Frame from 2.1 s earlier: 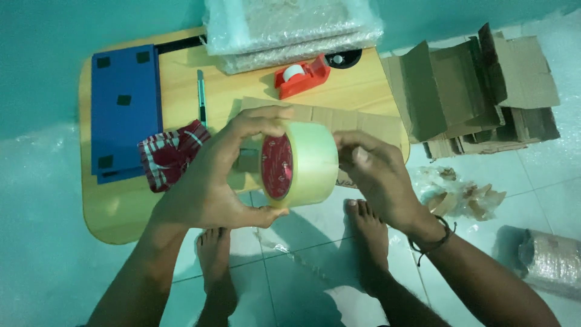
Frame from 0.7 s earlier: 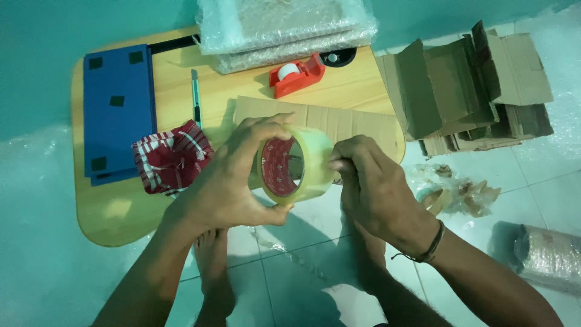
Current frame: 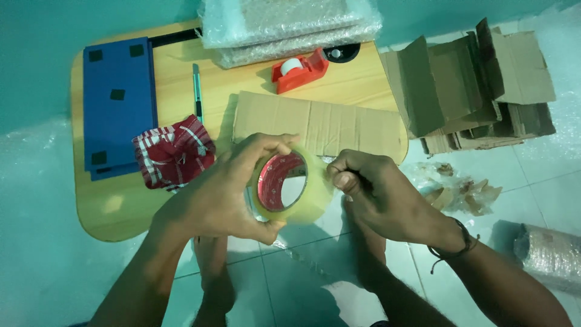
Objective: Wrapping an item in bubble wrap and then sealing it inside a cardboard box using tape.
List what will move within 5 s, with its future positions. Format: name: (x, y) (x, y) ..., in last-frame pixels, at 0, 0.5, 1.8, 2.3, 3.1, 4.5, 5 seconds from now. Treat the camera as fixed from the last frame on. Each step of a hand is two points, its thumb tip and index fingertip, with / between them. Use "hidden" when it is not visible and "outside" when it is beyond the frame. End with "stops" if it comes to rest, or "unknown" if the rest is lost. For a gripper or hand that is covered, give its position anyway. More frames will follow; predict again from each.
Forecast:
roll of clear packing tape: (290, 184) (286, 178) (336, 170) (332, 159) (296, 189) (208, 184) (210, 190)
left hand: (274, 233)/(286, 152) (284, 223)/(268, 211) (335, 179)/(344, 144) (347, 180)/(368, 140) (288, 227)/(295, 169) (222, 193)/(202, 188) (221, 192)/(201, 189)
right hand: (343, 181)/(336, 188) (361, 178)/(355, 185) (392, 150)/(391, 157) (411, 141)/(410, 150) (423, 166)/(424, 172) (398, 161)/(401, 165) (413, 174)/(415, 178)

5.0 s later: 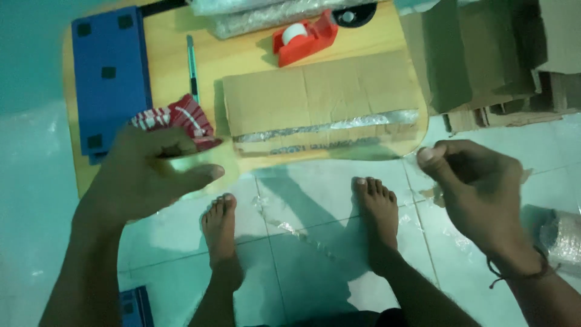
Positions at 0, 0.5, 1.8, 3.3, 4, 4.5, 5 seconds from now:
roll of clear packing tape: (200, 170) (202, 153) (216, 144) (207, 129) (201, 135) (201, 126) (205, 126)
left hand: (213, 172)/(192, 168) (227, 150)/(204, 139) (240, 135)/(197, 136) (227, 131)/(195, 124) (209, 136)/(188, 138) (220, 126)/(194, 113) (222, 122)/(195, 101)
right hand: (425, 152)/(427, 157) (432, 134)/(431, 140) (427, 113)/(422, 123) (426, 111)/(421, 120) (432, 111)/(427, 117) (434, 108)/(433, 116) (426, 110)/(427, 121)

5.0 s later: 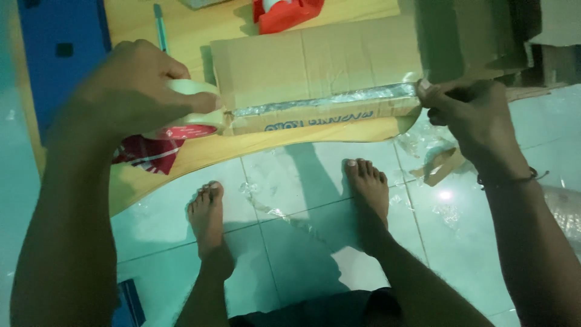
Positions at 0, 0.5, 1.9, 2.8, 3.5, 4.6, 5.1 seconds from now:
roll of clear packing tape: (186, 109) (191, 112) (182, 113) (175, 114) stops
left hand: (205, 105)/(175, 82) (205, 107)/(173, 99) (199, 109)/(172, 92) (332, 136)/(333, 85) (335, 131)/(341, 82) (310, 125)/(329, 98) (318, 123)/(313, 102)
right hand: (424, 88)/(424, 101) (424, 97)/(433, 102) (339, 105)/(339, 59) (339, 108)/(338, 60) (358, 112)/(352, 53) (355, 110)/(360, 100) (359, 107)/(366, 95)

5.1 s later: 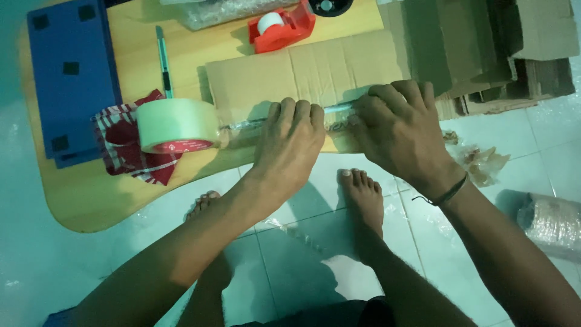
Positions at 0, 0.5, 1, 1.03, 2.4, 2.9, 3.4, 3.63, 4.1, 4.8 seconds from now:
roll of clear packing tape: (178, 125) (178, 125) (178, 125) (178, 125) (180, 121) (182, 114) (189, 114) stops
left hand: (315, 134)/(310, 114) (275, 142)/(274, 132) (205, 124)/(191, 85) (207, 130)/(190, 84) (207, 120)/(200, 92) (209, 116)/(201, 90) (210, 113)/(202, 90) (210, 115)/(205, 90) (201, 114)/(198, 88) (195, 112)/(192, 87)
right hand: (354, 119)/(360, 107) (358, 121)/(363, 110) (297, 122)/(290, 106) (284, 125)/(277, 105) (240, 129)/(230, 99) (236, 130)/(231, 100) (244, 129)/(236, 87) (331, 79)/(326, 57) (429, 77)/(432, 62) (406, 115)/(402, 117)

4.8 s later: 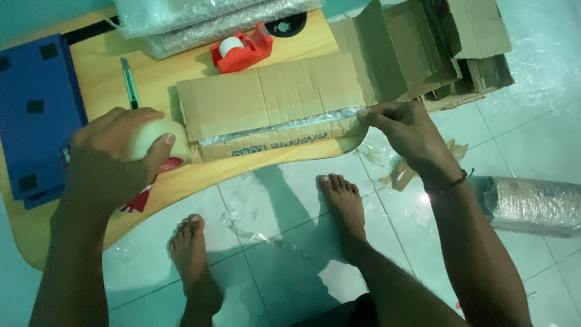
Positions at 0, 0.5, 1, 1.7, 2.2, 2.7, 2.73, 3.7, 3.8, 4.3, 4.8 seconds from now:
roll of clear packing tape: (154, 144) (156, 144) (151, 144) (149, 141) (150, 138) (157, 137) (155, 137) (159, 147) (159, 147) (159, 147) (212, 158)
flat folded cardboard package: (271, 107) (271, 107) (271, 107) (271, 107) (271, 107) (271, 107) (271, 107) (271, 107) (271, 107) (284, 97) (301, 91)
teal utility knife: (130, 84) (130, 84) (130, 84) (130, 84) (130, 84) (130, 84) (130, 84) (122, 84) (122, 83) (103, 69) (190, 140)
left hand: (161, 138)/(155, 113) (162, 139)/(155, 115) (166, 140)/(156, 116) (165, 136)/(151, 116) (164, 136)/(153, 114) (171, 136)/(159, 112) (171, 136)/(159, 112) (125, 97)/(119, 99) (122, 98)/(117, 99) (98, 76)/(102, 65) (212, 186)/(208, 140)
right hand: (365, 116)/(362, 118) (358, 103)/(365, 118) (349, 99)/(358, 83) (242, 145)/(238, 116) (206, 154)/(190, 118) (215, 147)/(199, 132) (214, 145)/(199, 130) (217, 146)/(197, 126) (219, 145)/(197, 125) (235, 150)/(216, 126) (264, 153)/(241, 131)

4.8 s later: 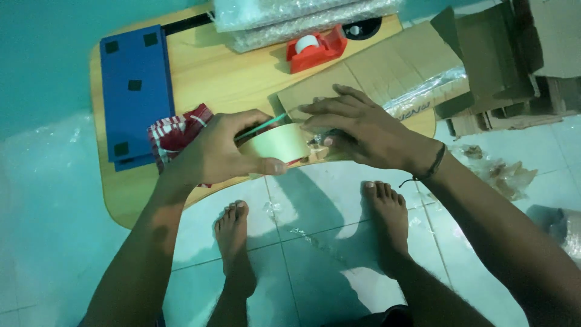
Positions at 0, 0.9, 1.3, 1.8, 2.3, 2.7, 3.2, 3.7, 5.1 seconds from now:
roll of clear packing tape: (275, 147) (274, 176) (305, 210) (323, 231) (325, 228) (329, 229) (335, 231) (334, 231) (336, 238)
flat folded cardboard package: (375, 92) (375, 91) (370, 97) (387, 115) (374, 122) (369, 122) (366, 121) (366, 119) (376, 123)
teal utility knife: (261, 127) (256, 156) (282, 198) (304, 228) (306, 228) (308, 229) (310, 232) (308, 233) (315, 218)
left hand: (278, 173)/(276, 130) (270, 189)/(268, 174) (308, 227)/(300, 219) (332, 261)/(314, 230) (332, 261)/(321, 245) (333, 260)/(324, 245) (334, 260)/(319, 251) (331, 261)/(318, 254) (319, 243)/(320, 224)
right hand: (326, 149)/(308, 125) (331, 158)/(306, 141) (354, 166)/(323, 152) (388, 191)/(358, 168) (360, 211)/(348, 175) (363, 212)/(346, 172) (378, 210)/(346, 176) (376, 199)/(350, 168) (349, 252)/(332, 241)

